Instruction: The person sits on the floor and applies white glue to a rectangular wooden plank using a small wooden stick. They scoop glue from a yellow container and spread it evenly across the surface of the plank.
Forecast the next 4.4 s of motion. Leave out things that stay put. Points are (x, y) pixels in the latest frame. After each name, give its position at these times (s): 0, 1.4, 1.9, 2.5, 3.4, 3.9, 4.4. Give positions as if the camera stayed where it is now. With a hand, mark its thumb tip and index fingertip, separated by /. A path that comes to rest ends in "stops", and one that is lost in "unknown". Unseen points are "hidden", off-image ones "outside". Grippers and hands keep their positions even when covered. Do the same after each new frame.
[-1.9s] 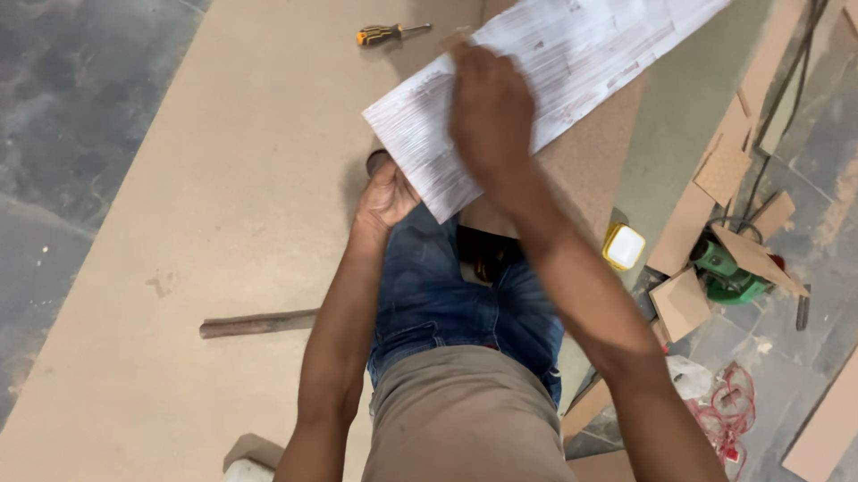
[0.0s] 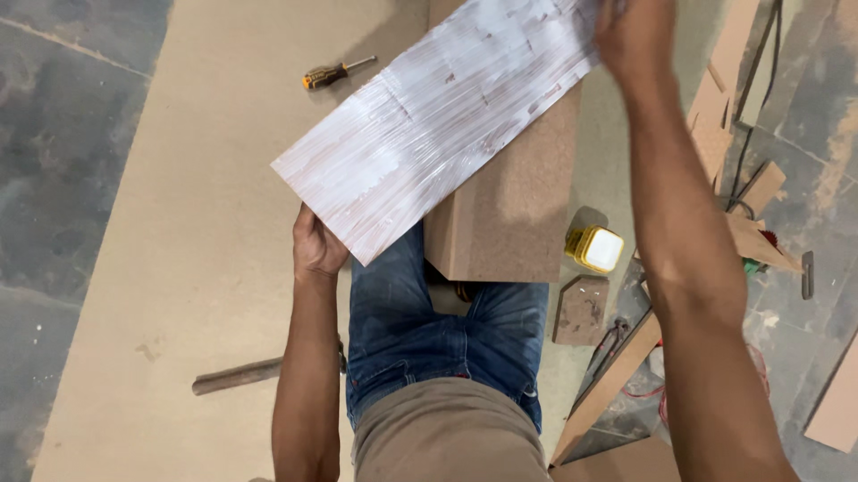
white glue-coated laminate strip: (449, 110) (461, 103) (400, 108) (213, 128) (246, 127) stops
small glue-tipped wooden spreader: hidden (652, 186) (666, 173) (675, 165) (641, 205) (639, 225) (644, 198)
left hand: (310, 195)/(333, 174) (297, 198)/(323, 166) (236, 217)/(261, 177) (143, 249)/(156, 219) (366, 220)/(343, 190) unknown
right hand: outside (680, 207)/(659, 195) (696, 196)/(680, 172) (700, 193)/(696, 167) (668, 225)/(657, 211) (664, 233)/(656, 226) (672, 208)/(662, 198)

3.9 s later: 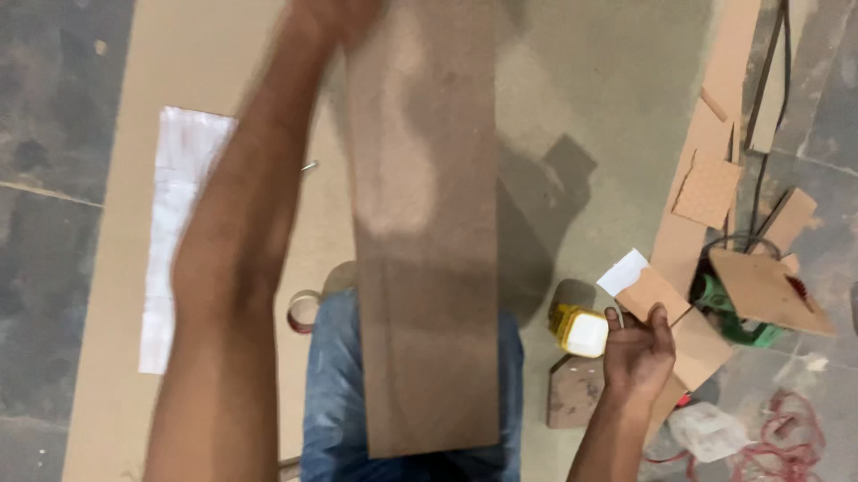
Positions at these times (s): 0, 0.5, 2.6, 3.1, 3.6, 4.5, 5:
small glue-tipped wooden spreader: (643, 288) (641, 266) (624, 287) (593, 275) (597, 280) (595, 479) (595, 479)
right hand: (667, 312)/(660, 297) (669, 293)/(660, 272) (634, 320)/(643, 311) (597, 305)/(600, 301) (595, 309)/(590, 312) (486, 367)/(479, 387) (474, 362)/(455, 366)

